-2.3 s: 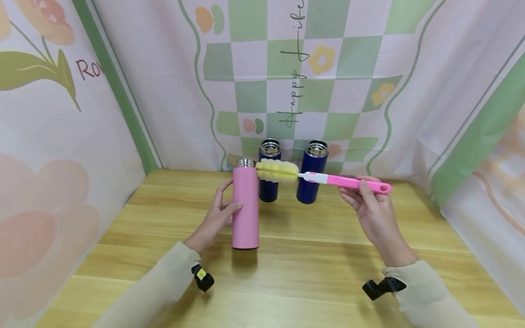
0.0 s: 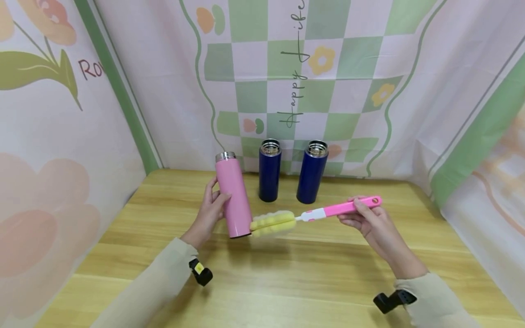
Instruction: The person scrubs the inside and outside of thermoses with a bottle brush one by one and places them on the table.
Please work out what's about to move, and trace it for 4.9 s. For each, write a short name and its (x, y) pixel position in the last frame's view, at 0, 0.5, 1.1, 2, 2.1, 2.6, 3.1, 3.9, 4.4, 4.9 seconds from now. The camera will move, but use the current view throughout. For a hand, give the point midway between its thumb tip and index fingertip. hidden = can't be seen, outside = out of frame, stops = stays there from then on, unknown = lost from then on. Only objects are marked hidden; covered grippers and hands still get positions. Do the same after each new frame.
pink thermos: (234, 196) (235, 198) (238, 201) (244, 207) (244, 207) (246, 207) (243, 204) (239, 200) stops
bottle brush with pink handle and yellow sponge: (317, 214) (315, 215) (316, 205) (321, 188) (321, 187) (323, 179) (320, 183) (317, 201) (318, 214) (315, 218)
left hand: (235, 183) (239, 185) (244, 190) (249, 193) (249, 193) (249, 192) (246, 191) (239, 187) (236, 185) (241, 184)
right hand: (362, 203) (361, 202) (362, 197) (367, 185) (367, 184) (368, 181) (364, 184) (363, 197) (363, 203) (362, 205)

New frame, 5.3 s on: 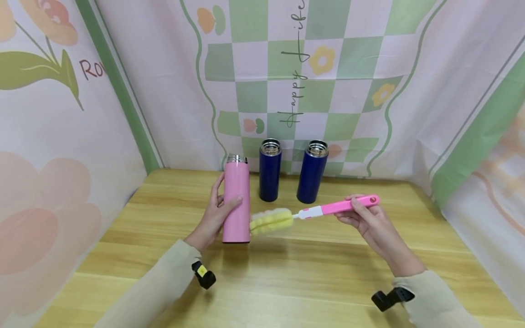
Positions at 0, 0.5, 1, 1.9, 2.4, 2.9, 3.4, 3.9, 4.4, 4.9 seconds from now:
bottle brush with pink handle and yellow sponge: (315, 211) (320, 199) (325, 185) (322, 186) (319, 189) (318, 199) (316, 219) (316, 223) (317, 212) (316, 204)
right hand: (360, 201) (364, 194) (370, 186) (365, 187) (364, 190) (364, 197) (362, 208) (361, 210) (362, 204) (362, 197)

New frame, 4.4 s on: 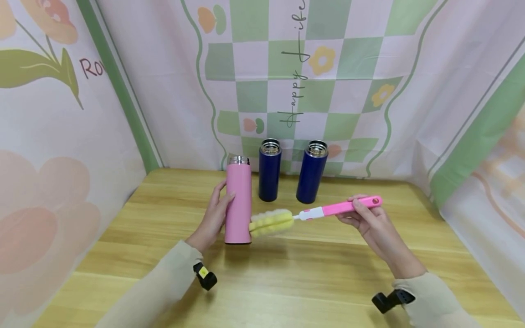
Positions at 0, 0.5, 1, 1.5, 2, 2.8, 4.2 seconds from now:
bottle brush with pink handle and yellow sponge: (317, 212) (316, 204) (321, 189) (324, 183) (322, 187) (316, 203) (312, 225)
right hand: (361, 204) (362, 197) (366, 190) (371, 186) (367, 189) (362, 198) (356, 210)

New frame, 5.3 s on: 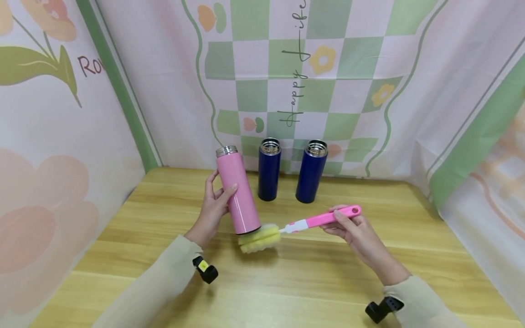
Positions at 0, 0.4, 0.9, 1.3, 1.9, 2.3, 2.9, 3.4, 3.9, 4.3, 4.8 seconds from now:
pink thermos: (238, 190) (237, 191) (238, 189) (240, 191) (239, 191) (237, 188) (230, 180) (224, 173) (222, 170) stops
bottle brush with pink handle and yellow sponge: (300, 225) (305, 225) (298, 227) (295, 224) (305, 224) (309, 223) (312, 223) (320, 220) (323, 217) (325, 216) (328, 216)
left hand: (238, 176) (239, 178) (238, 177) (240, 177) (242, 178) (247, 181) (242, 178) (235, 170) (232, 167) stops
right hand: (343, 214) (349, 213) (339, 216) (334, 213) (345, 212) (349, 213) (353, 213) (360, 211) (363, 210) (366, 209) (370, 209)

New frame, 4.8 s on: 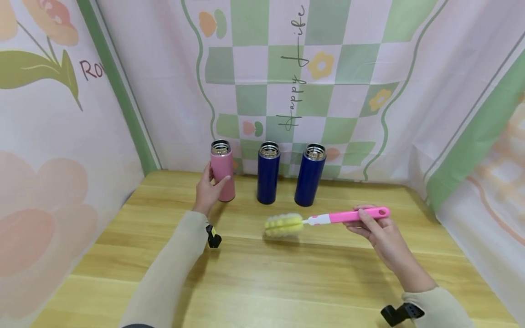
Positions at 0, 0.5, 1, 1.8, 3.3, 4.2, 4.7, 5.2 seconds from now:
bottle brush with pink handle and yellow sponge: (326, 219) (332, 218) (342, 217) (350, 216) (363, 197) (355, 196) (329, 199) (316, 199)
dark blue thermos: (267, 173) (267, 173) (267, 173) (265, 175) (265, 193) (268, 197) (280, 202) (284, 201)
left hand: (231, 168) (232, 167) (266, 171) (276, 173) (275, 194) (277, 198) (288, 203) (289, 202)
right hand: (368, 212) (374, 211) (384, 211) (392, 211) (413, 195) (400, 192) (370, 194) (360, 191)

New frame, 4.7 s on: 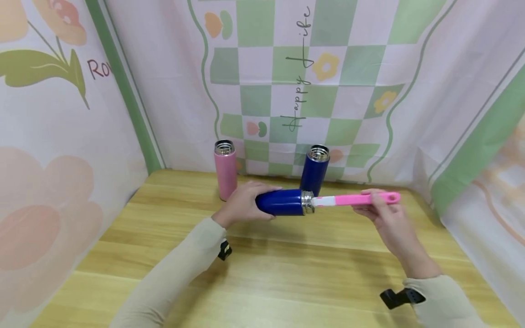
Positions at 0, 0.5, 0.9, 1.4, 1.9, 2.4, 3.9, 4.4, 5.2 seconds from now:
bottle brush with pink handle and yellow sponge: (332, 200) (319, 200) (330, 198) (340, 197) (348, 196) (346, 197) (330, 200) (315, 202) (328, 197)
dark blue thermos: (283, 202) (287, 201) (281, 200) (275, 202) (271, 199) (269, 200) (273, 203) (282, 203) (271, 201)
left hand: (290, 203) (292, 203) (287, 202) (281, 203) (277, 201) (276, 201) (279, 205) (289, 205) (277, 202)
right hand: (373, 196) (363, 193) (379, 190) (389, 189) (399, 190) (394, 192) (374, 193) (348, 197) (374, 190)

